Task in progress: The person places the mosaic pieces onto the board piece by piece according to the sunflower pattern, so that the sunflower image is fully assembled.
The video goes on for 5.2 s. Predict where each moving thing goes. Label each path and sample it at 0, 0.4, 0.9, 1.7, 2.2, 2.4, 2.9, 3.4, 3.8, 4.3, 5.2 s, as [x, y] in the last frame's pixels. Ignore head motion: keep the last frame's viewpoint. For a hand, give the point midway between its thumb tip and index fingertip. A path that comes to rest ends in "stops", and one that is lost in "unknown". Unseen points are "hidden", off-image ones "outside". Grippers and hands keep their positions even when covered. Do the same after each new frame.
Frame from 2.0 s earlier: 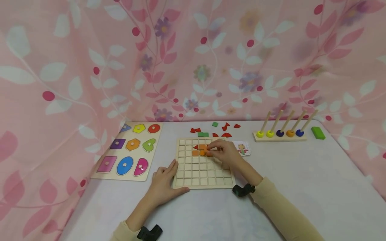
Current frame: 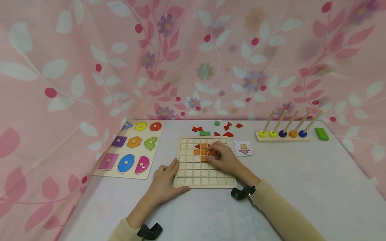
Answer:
right hand: [204, 156] [205, 155] [218, 142] [224, 134] [226, 135] [226, 134] [224, 133] [222, 132] [219, 131] [217, 132] [223, 133]

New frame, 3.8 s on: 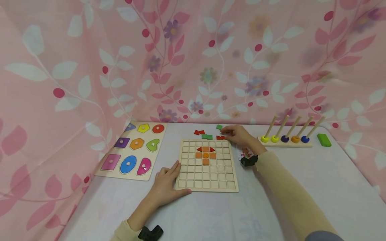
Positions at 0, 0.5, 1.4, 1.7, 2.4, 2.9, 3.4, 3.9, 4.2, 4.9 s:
red triangle tile: [223, 138] [222, 137] [226, 136] [226, 136] [216, 157] [217, 160] [216, 162] [213, 161] stops
right hand: [221, 135] [219, 136] [225, 137] [225, 136] [214, 158] [214, 163] [215, 163] [213, 162] [213, 162] [216, 157]

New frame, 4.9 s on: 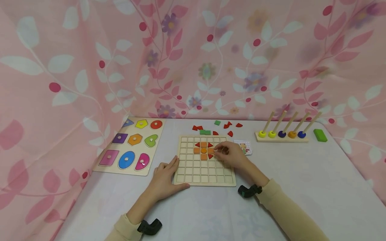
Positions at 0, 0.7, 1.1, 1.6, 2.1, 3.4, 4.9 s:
red triangle tile: [230, 123] [230, 123] [230, 123] [229, 123] [224, 127] [197, 155] [197, 156]
right hand: [214, 152] [231, 123] [229, 123] [228, 124] [223, 127] [195, 158] [196, 158]

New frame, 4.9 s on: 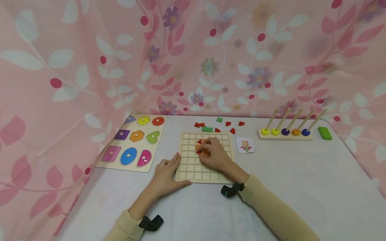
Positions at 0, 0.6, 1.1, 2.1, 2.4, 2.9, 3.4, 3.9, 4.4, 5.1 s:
green square tile: [220, 120] [220, 120] [220, 120] [220, 120] [220, 120] [219, 120] [220, 120] [220, 118] [215, 140] [206, 161]
right hand: [197, 154] [198, 151] [197, 151] [226, 120] [224, 116] [219, 120] [221, 120] [221, 118] [215, 142] [207, 163]

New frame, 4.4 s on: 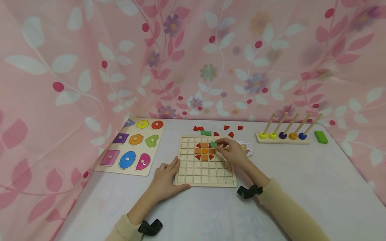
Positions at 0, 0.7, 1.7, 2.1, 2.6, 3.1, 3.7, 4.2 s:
green square tile: [213, 144] [205, 165] stops
right hand: [214, 146] [206, 166] [205, 166] [205, 166] [205, 166] [213, 146] [209, 130] [209, 130]

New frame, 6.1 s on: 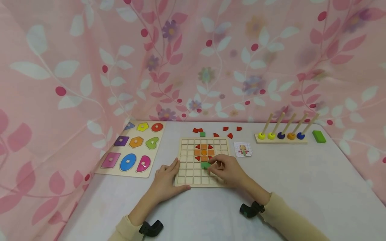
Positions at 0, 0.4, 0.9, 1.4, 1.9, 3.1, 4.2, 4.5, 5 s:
green square tile: [206, 165] [206, 173] stops
right hand: [207, 168] [205, 176] [205, 177] [205, 176] [205, 175] [205, 176] [203, 134] stops

